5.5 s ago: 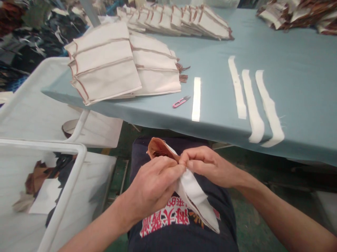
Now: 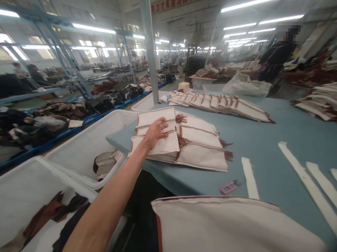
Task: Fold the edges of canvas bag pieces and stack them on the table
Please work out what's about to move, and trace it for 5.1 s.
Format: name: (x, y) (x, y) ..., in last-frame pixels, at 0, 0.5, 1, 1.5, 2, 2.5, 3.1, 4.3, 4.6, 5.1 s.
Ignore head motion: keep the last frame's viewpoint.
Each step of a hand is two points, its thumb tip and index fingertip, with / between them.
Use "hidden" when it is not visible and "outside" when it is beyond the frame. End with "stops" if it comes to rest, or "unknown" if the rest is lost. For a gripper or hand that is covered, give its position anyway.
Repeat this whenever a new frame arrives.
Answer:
cream canvas bag piece with brown trim: (157, 139) (166, 142) stops
left hand: (165, 118)/(166, 117) (207, 222)/(211, 238) outside outside outside outside outside outside outside outside

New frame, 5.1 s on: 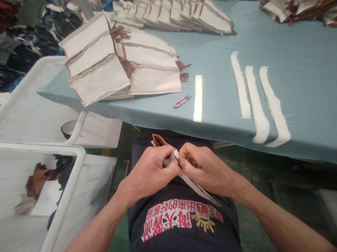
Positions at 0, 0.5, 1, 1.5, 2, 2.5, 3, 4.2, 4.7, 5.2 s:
cream canvas bag piece with brown trim: (182, 174) (185, 178) (182, 171) (186, 180) (185, 179) (183, 175) (182, 171) (188, 178) (193, 173) (192, 153)
left hand: (173, 161)/(173, 170) (179, 164)/(174, 173) (179, 162)/(180, 177) (183, 170)/(182, 188) (185, 167)/(176, 186) (176, 168)/(182, 178) (184, 160)/(182, 175) (175, 150)/(172, 169) (186, 149)/(180, 167) (187, 137)/(183, 153)
right hand: (181, 161)/(185, 166) (182, 164)/(187, 172) (187, 166)/(189, 168) (185, 166)/(193, 174) (185, 165)/(192, 172) (180, 161)/(189, 168) (186, 165)/(191, 171) (182, 166)/(191, 174) (200, 177)/(193, 168) (202, 123)/(200, 117)

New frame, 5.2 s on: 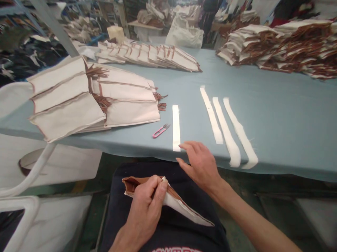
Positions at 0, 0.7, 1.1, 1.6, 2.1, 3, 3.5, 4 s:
cream canvas bag piece with brown trim: (171, 200) (175, 172) (174, 171) (174, 173) (170, 176) (171, 177) (172, 178) (167, 178)
white fabric strip: (176, 127) (176, 127) (176, 127) (176, 127) (176, 127) (176, 127) (177, 126) (183, 126)
left hand: (164, 179)/(162, 199) (171, 152)/(172, 145) (172, 152)/(174, 146) (169, 154)/(170, 146) (169, 155)/(172, 148) (173, 157)/(176, 151) (174, 157)/(178, 147) (174, 156)/(178, 150)
right hand: (181, 156)/(179, 150) (180, 142)/(179, 147) (179, 150)/(179, 148) (177, 151)/(177, 144) (179, 150)/(178, 151) (181, 141)/(181, 145) (182, 136)/(181, 140) (192, 111)/(190, 120)

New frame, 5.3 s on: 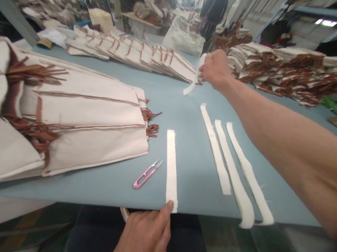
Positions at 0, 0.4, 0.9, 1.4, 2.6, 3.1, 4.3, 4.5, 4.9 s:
cream canvas bag piece with brown trim: (126, 214) outside outside hidden hidden hidden outside outside hidden
white fabric strip: (195, 78) (204, 120) hidden outside hidden hidden outside outside hidden
left hand: (161, 218)/(172, 206) (161, 226)/(168, 200) outside/(181, 234) unknown
right hand: (206, 54)/(197, 67) (222, 74)/(218, 104) unknown

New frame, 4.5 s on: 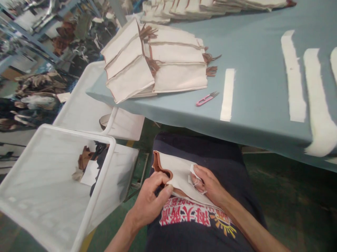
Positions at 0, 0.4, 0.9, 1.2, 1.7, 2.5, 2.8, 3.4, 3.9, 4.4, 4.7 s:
cream canvas bag piece with brown trim: (179, 176) (194, 173) (188, 170) (184, 171) (183, 169) (184, 158) (186, 163) (202, 177) (200, 193) (195, 208) (184, 196)
white fabric strip: (196, 175) (216, 166) (200, 172) (195, 170) (195, 164) (203, 159) (202, 172) (216, 187) (219, 193) (210, 190) (196, 190)
left hand: (172, 184)/(169, 193) (188, 159)/(190, 174) (197, 152)/(193, 171) (194, 151)/(181, 168) (192, 149)/(179, 166) (193, 160)/(199, 165) (189, 162)/(200, 166) (196, 161)/(203, 171) (193, 161)/(204, 172) (179, 157)/(187, 162) (179, 160)/(189, 166)
right hand: (193, 166)/(196, 180) (215, 160)/(216, 172) (211, 163)/(209, 175) (203, 159)/(202, 173) (199, 157)/(199, 165) (197, 155)/(202, 161) (196, 158)/(201, 164) (204, 159)/(207, 159) (207, 158)/(195, 142) (199, 153)/(206, 165) (195, 158)/(198, 168)

